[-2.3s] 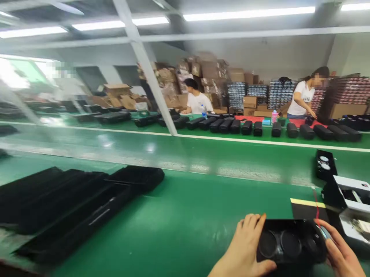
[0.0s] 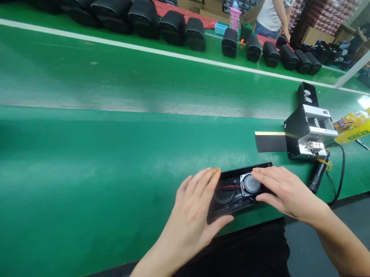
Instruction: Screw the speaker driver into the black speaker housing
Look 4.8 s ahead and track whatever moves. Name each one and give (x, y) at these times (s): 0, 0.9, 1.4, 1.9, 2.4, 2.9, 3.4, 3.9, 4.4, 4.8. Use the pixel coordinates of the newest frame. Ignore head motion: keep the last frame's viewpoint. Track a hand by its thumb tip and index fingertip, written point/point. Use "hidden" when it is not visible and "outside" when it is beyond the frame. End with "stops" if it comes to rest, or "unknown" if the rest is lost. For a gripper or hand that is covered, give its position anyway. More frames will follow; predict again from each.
black speaker housing: (237, 191) (231, 188) (235, 181) (246, 180) stops
silver speaker driver with red wire: (250, 184) (248, 182) (252, 178) (262, 180) stops
black electric screwdriver with yellow bands: (317, 174) (338, 177) outside outside outside outside outside outside outside outside
left hand: (231, 209)/(220, 172) (247, 186)/(248, 174) (244, 198)/(252, 174) (252, 192)/(264, 178) stops
right hand: (260, 194)/(254, 175) (333, 175)/(327, 169) outside outside/(354, 128) outside/(349, 125) outside/(345, 122) outside/(346, 126) outside/(344, 128) outside/(348, 127) outside/(348, 127)

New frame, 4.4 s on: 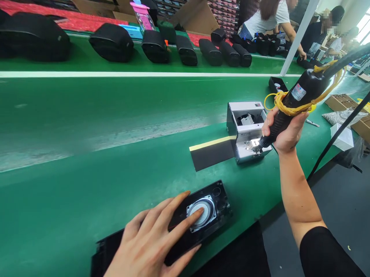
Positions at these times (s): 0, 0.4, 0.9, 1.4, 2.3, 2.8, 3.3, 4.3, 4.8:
black speaker housing: (172, 229) (171, 230) (172, 232) (172, 232) (177, 234) (177, 234) (179, 234) hidden hidden
black electric screwdriver with yellow bands: (294, 104) (294, 105) (298, 110) (299, 113) (221, 152) (211, 141) (202, 142) (189, 170) (208, 158)
left hand: (189, 239)/(199, 211) (190, 239)/(200, 210) (192, 234)/(202, 211) (191, 234)/(202, 211) (196, 241)/(206, 214) (194, 233)/(203, 207) (203, 223)/(203, 203) unknown
right hand: (307, 112)/(272, 121) (308, 115)/(273, 121) (315, 117)/(277, 123) (317, 123)/(277, 129) (230, 174)/(198, 181) (220, 169)/(192, 187) (208, 171)/(193, 181) (192, 184)/(181, 178) (228, 160)/(189, 144)

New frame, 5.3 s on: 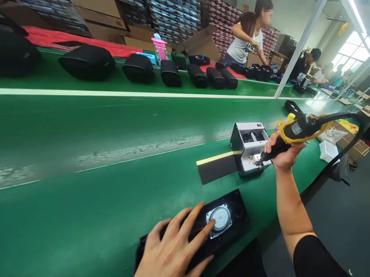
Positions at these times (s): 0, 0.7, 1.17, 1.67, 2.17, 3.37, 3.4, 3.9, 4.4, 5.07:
black speaker housing: hidden (203, 229) (209, 225) (213, 225) (214, 225) (214, 226) (214, 226) (203, 231) (203, 231) (201, 233)
black electric screwdriver with yellow bands: (291, 135) (289, 139) (286, 156) (230, 172) (229, 169) (228, 176) (228, 172) (297, 137) (291, 130) (289, 132)
right hand: (309, 145)/(275, 143) (306, 145)/(275, 143) (318, 162)/(274, 159) (244, 179)/(211, 175) (242, 177)/(208, 174) (232, 191)/(208, 192) (238, 186)/(210, 189) (322, 140)/(284, 143) (310, 132)/(278, 140) (308, 136)/(278, 140)

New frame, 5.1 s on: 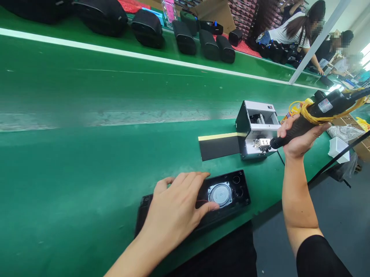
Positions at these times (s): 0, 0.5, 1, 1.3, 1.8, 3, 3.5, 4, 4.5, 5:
black speaker housing: (198, 205) (199, 200) (201, 194) (202, 204) (208, 199) (209, 199) (210, 198) (207, 200) (208, 199) (203, 203)
black electric screwdriver with yellow bands: (312, 117) (321, 129) (331, 144) (314, 185) (279, 189) (272, 185) (262, 187) (273, 198) (275, 205) (327, 124)

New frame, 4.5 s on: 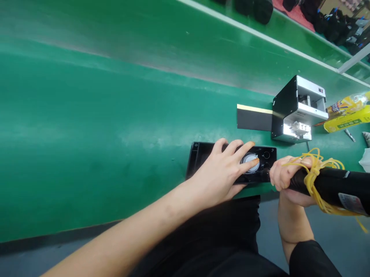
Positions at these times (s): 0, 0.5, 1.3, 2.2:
black speaker housing: (234, 162) (229, 164) (230, 159) (225, 161)
black electric screwdriver with yellow bands: (324, 183) outside outside outside
left hand: (243, 184)/(257, 162) (242, 172)/(252, 159) (234, 172)/(249, 156) (250, 129)/(256, 118)
right hand: (318, 184)/(303, 166) outside outside/(341, 125) outside/(349, 124)

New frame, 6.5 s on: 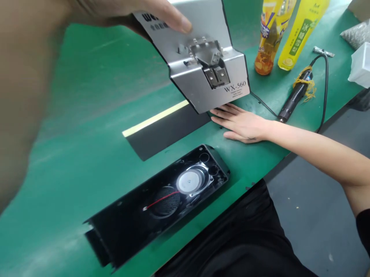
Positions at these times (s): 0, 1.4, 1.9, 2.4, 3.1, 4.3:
silver and black screw feeder: (199, 54) (207, 57) (214, 68) (221, 77) (213, 77) (213, 77)
black foam sheet with yellow edge: (165, 129) (165, 129) (165, 129) (165, 129) (148, 119) (166, 129)
pile of small black screws: hidden (226, 137) (226, 139) (232, 135) (233, 139) (233, 139)
left hand: (206, 35)/(187, 6) (200, 36)/outside unknown
right hand: (222, 138)/(212, 120) (228, 138)/(219, 121) (239, 149)/(225, 140) (253, 137)/(238, 134) (260, 116)/(256, 111) (245, 149)/(233, 134)

